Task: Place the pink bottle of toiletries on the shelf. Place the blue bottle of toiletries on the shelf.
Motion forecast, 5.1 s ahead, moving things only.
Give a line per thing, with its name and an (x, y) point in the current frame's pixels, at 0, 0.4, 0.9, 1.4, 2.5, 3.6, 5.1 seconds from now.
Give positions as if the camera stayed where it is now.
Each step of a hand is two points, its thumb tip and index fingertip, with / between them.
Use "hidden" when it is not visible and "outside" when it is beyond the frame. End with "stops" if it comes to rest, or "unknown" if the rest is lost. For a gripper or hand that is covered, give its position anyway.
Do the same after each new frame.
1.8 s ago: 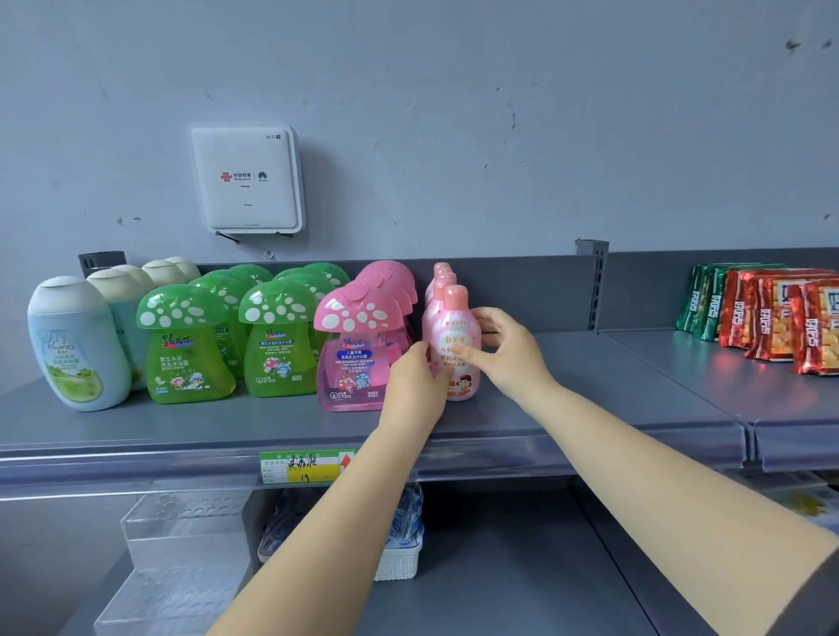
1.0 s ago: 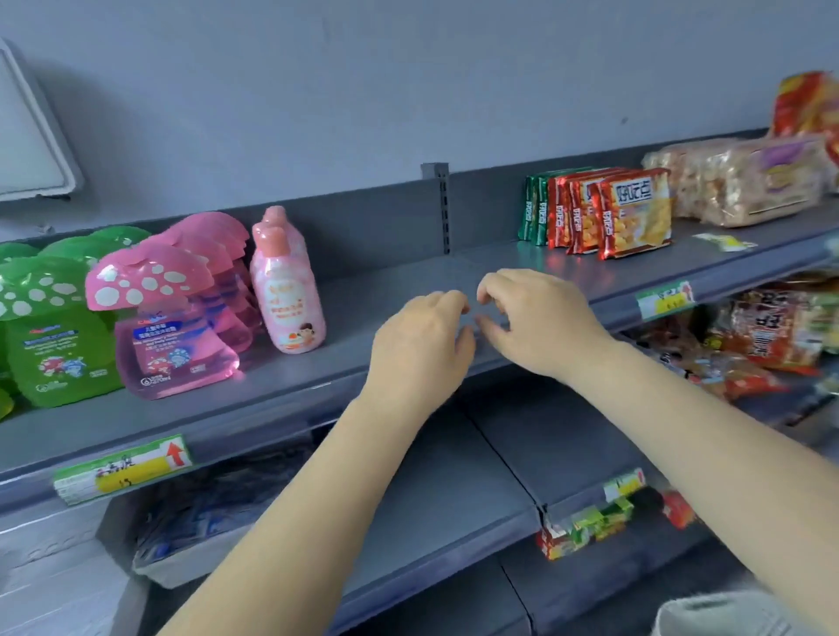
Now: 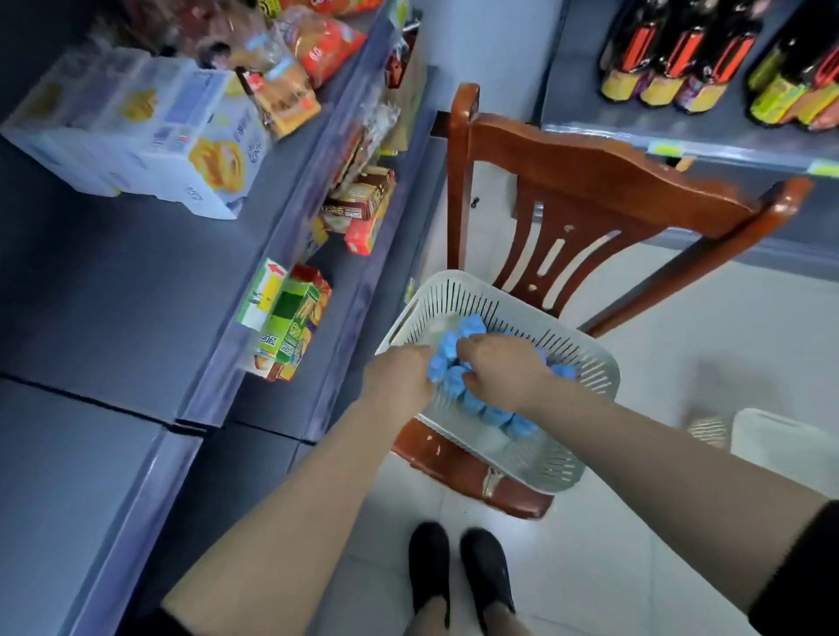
pink toiletry bottle: (417, 440) (425, 412) (429, 393) (429, 333) hidden hidden hidden
left hand: (421, 370)/(423, 363) (424, 395)/(423, 391) (425, 395)/(421, 396) (415, 330)/(420, 316) unknown
right hand: (465, 362)/(467, 351) (444, 391)/(444, 383) (443, 402)/(442, 392) (424, 369)/(425, 321) unknown

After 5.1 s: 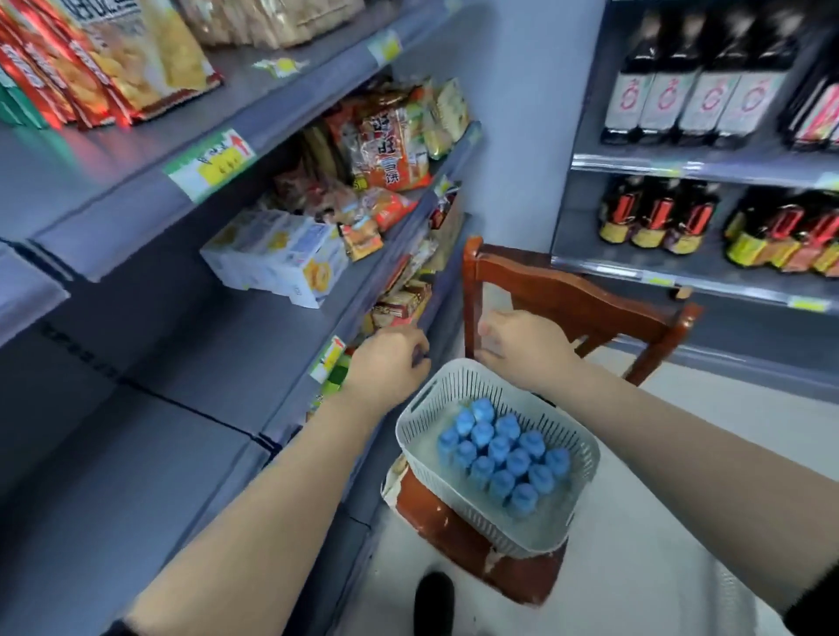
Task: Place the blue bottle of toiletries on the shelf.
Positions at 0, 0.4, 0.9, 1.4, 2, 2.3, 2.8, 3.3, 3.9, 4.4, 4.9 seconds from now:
blue toiletry bottle: (448, 443) (448, 443) (448, 443) (451, 439) (425, 348) (332, 277) outside outside outside outside outside
left hand: (421, 354)/(420, 349) (452, 372)/(457, 365) (456, 428)/(453, 428) (453, 434)/(446, 432) (424, 330)/(420, 321) (315, 217)/(311, 222) outside outside outside outside outside
right hand: (474, 343)/(482, 328) (500, 372)/(506, 362) (475, 430)/(476, 426) (460, 438)/(460, 434) (419, 369)/(429, 334) (345, 299)/(330, 253) outside outside outside outside outside

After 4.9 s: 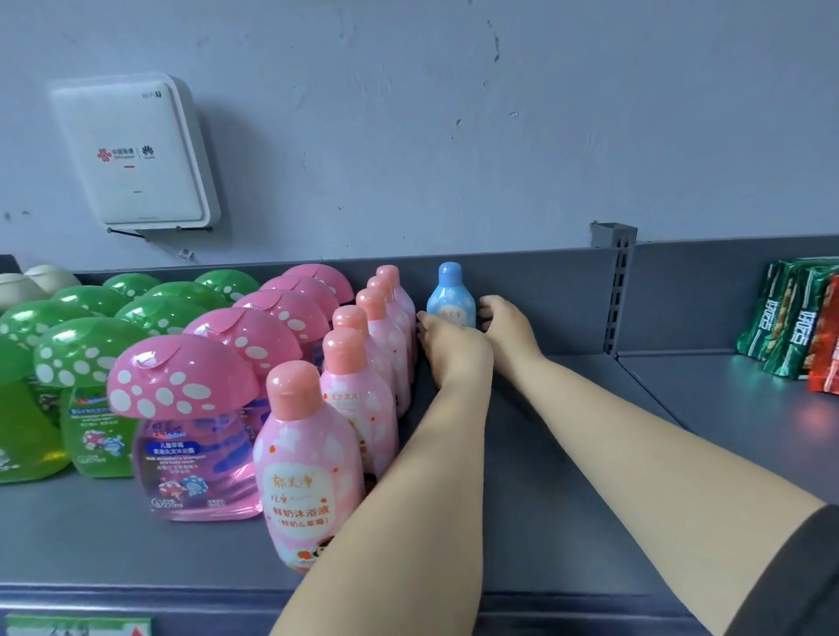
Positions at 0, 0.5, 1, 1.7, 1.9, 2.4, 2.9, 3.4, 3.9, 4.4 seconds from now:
blue toiletry bottle: outside outside outside outside outside outside outside hidden hidden (570, 520)
left hand: (448, 322)/(430, 323) (527, 338)/(527, 329) outside unknown
right hand: (454, 333)/(472, 309) (581, 352)/(585, 337) outside unknown

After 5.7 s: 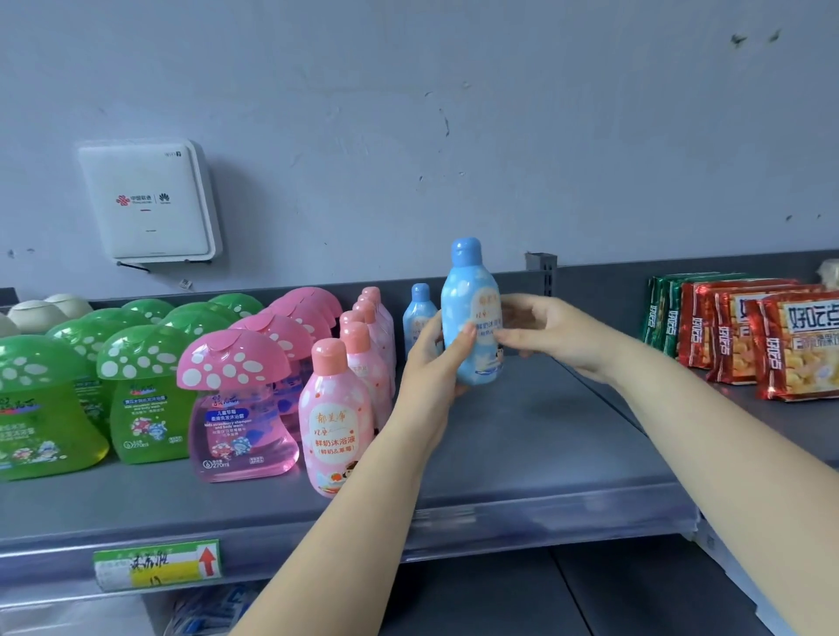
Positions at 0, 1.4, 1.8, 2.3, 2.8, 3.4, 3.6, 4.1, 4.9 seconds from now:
blue toiletry bottle: (471, 312) (420, 334) stops
left hand: (481, 326)/(480, 309) (421, 347)/(415, 346) (420, 355)/(411, 356) (521, 347)/(522, 349) outside outside outside outside outside
right hand: (488, 336)/(475, 310) (415, 356)/(436, 340) (423, 355)/(434, 344) (560, 350)/(572, 340) outside outside outside outside outside

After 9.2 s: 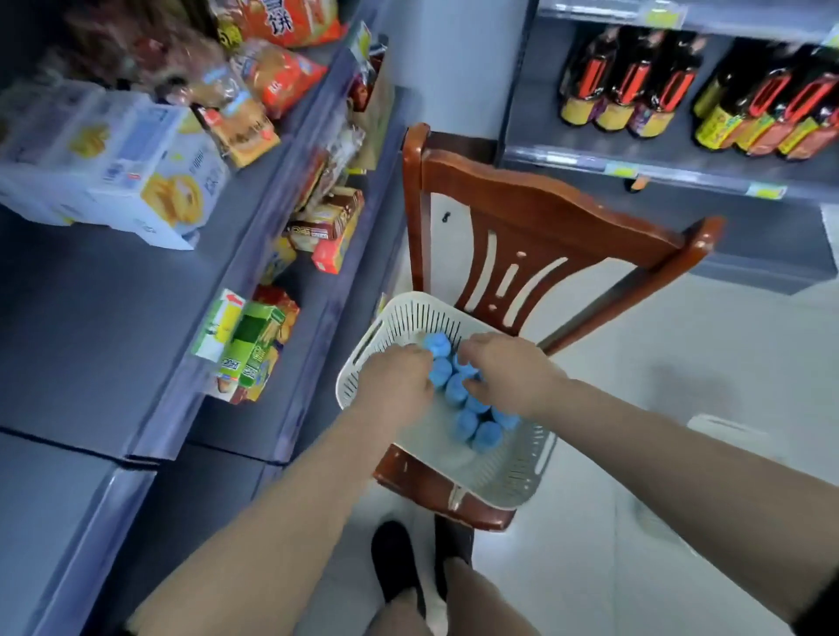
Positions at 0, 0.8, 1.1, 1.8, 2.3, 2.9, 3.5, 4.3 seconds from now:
blue toiletry bottle: (464, 425) (463, 424) (454, 403) (46, 205) hidden hidden hidden hidden
left hand: (425, 367)/(425, 355) (462, 427)/(458, 423) (453, 417)/(451, 394) (89, 206)/outside unknown
right hand: (463, 365)/(461, 351) (461, 417)/(460, 409) (450, 399)/(457, 391) outside unknown

